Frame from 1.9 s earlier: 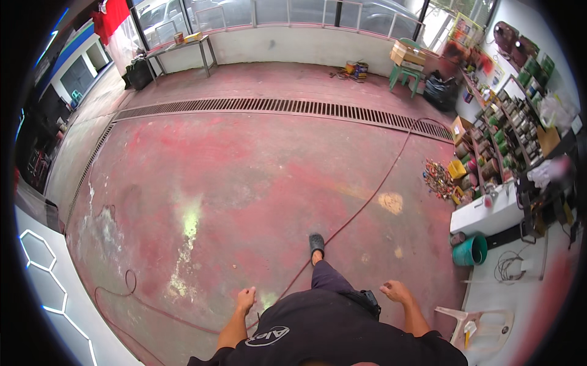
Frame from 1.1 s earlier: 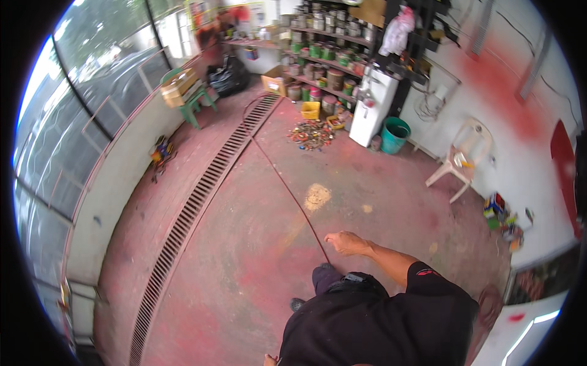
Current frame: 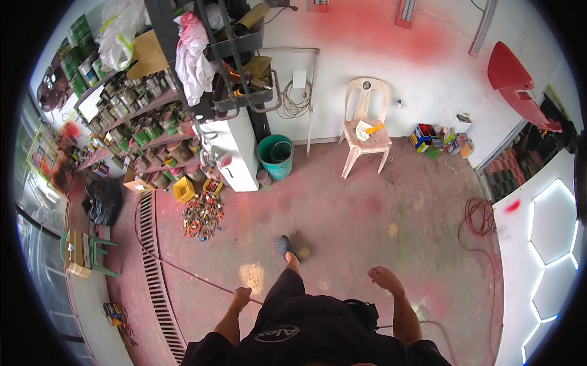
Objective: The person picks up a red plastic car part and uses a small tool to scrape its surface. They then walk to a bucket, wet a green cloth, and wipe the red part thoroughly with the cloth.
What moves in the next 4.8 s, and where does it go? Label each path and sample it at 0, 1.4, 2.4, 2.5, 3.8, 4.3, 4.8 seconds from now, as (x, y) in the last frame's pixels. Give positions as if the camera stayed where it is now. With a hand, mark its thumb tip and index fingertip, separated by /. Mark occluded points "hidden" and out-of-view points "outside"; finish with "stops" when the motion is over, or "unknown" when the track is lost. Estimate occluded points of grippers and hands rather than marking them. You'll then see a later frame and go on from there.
left hand: (250, 289)/(248, 291) (254, 199)/(256, 205) (260, 190)/(262, 195) (260, 189)/(262, 195) (323, 296)/(328, 294) (327, 317)/(330, 312) (325, 332)/(325, 325)
right hand: (369, 273)/(371, 275) (282, 8)/(279, 10) (280, 6)/(277, 10) (280, 5)/(276, 9) (282, 167)/(288, 168) (226, 261)/(229, 259) outside

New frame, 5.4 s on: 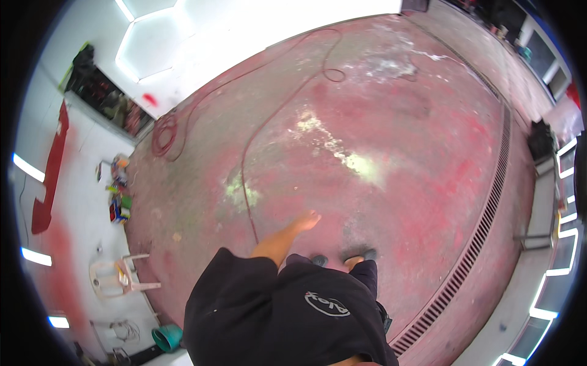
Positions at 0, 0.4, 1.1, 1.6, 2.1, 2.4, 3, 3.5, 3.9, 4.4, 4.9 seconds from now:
left hand: (318, 218)/(313, 218) (359, 195)/(353, 201) (401, 100)/(395, 105) (426, 72)/(422, 75) (429, 67)/(426, 69) (448, 34)/(446, 36) (440, 45)/(439, 47) (444, 16)/(442, 18) (442, 20)/(440, 21) (438, 16)/(438, 18) outside
right hand: (367, 327)/(363, 328) (454, 261)/(451, 261) (458, 189)/(456, 190) (487, 129)/(484, 132) (484, 100)/(481, 100) (480, 85)/(478, 86) (489, 57)/(488, 60) (478, 43)/(478, 45) (475, 40)/(474, 42) (470, 24)/(470, 25) (461, 17)/(461, 20)

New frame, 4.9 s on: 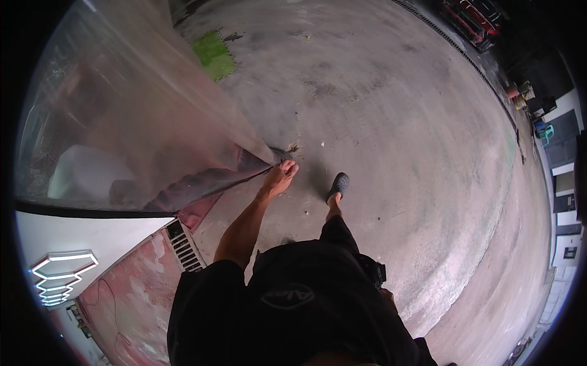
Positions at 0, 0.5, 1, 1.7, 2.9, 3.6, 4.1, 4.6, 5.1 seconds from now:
green cloth: hidden (196, 86) (196, 86) (196, 86) (192, 92) (203, 98) (187, 82) (192, 84) (195, 86)
left hand: (293, 168)/(293, 166) (290, 198)/(287, 208) (247, 114)/(249, 121) (197, 79)/(202, 84) (191, 92)/(192, 96) (202, 103)/(205, 100) (194, 83)/(192, 84) (191, 77)/(186, 77) (187, 86)/(188, 89)
right hand: (377, 290)/(376, 289) (433, 153)/(433, 155) (324, 63)/(327, 65) (212, 60)/(215, 61) (195, 86)/(195, 85) (202, 95)/(203, 95) (182, 71)/(180, 73) (194, 78)/(196, 85) (193, 85)/(193, 90)

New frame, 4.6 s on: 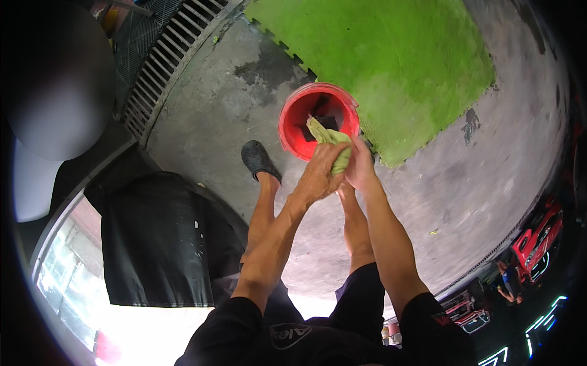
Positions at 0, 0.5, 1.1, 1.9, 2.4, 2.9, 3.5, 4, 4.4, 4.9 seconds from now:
green cloth: (332, 144) (326, 151) (322, 148) (329, 196) (321, 194) (340, 205) (373, 225) (441, 317) outside outside
left hand: (339, 172)/(344, 144) (323, 134)/(319, 129) (331, 142)/(328, 129) (320, 133)/(325, 147) (360, 183)/(342, 189) (336, 153)/(329, 156) (372, 188)/(371, 203) (408, 339)/(429, 331) outside outside
right hand: (355, 135)/(339, 135) (336, 130)/(322, 131) (342, 127)/(325, 131) (311, 179)/(322, 182) (287, 212)/(290, 207) (277, 180)/(279, 181) (371, 249)/(393, 228) (473, 309)/(472, 293) outside/(427, 363) outside

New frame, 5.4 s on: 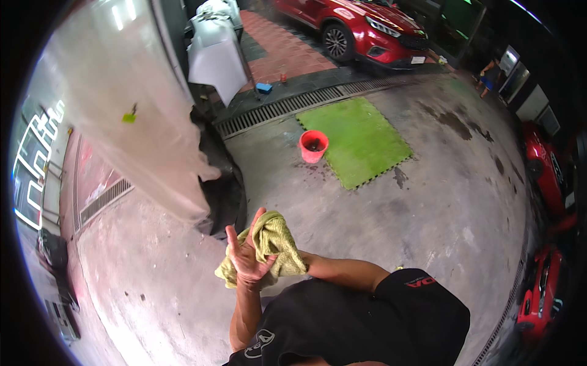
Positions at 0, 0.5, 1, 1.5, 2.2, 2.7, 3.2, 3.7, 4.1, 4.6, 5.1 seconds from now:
green cloth: (271, 245) (146, 306) (95, 289) (88, 230) (70, 179) (71, 147) (75, 127) (86, 95) (89, 90) (94, 78) (101, 67)
left hand: (227, 229)/(264, 212) (137, 335)/(142, 313) (77, 295)/(83, 277) (89, 202)/(93, 205) (75, 189)/(77, 187) (71, 157)/(71, 152) (77, 129)/(79, 128) (82, 116)/(84, 118) (86, 98)/(88, 101) (92, 77)/(94, 77) (99, 66)/(101, 67)
right hand: (270, 232)/(251, 238) (148, 284)/(141, 298) (103, 305)/(96, 295) (77, 238)/(77, 236) (65, 158)/(64, 163) (79, 125)/(82, 125) (74, 118)/(75, 126) (87, 90)/(87, 95) (89, 88)/(89, 91) (95, 73)/(95, 76) (104, 64)/(102, 67)

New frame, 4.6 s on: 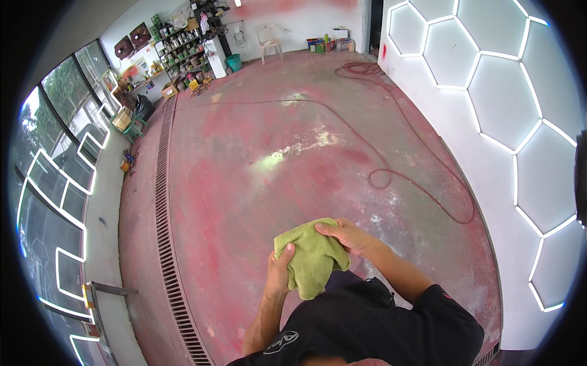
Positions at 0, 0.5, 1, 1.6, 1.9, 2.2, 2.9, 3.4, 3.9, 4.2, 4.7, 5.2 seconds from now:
green cloth: (312, 256) (265, 119) (256, 57) (269, 27) (268, 26) (267, 15) outside outside outside outside outside outside
left hand: (292, 243)/(300, 237) (252, 107)/(261, 113) (229, 75)/(235, 78) (230, 111)/(229, 117) (237, 100)/(236, 105) (232, 72)/(231, 76) outside outside outside outside outside outside
right hand: (318, 225)/(308, 231) (277, 105)/(264, 115) (267, 48)/(258, 52) (271, 25)/(269, 26) (272, 23)/(271, 24) (271, 12)/(270, 12) outside outside outside outside outside outside

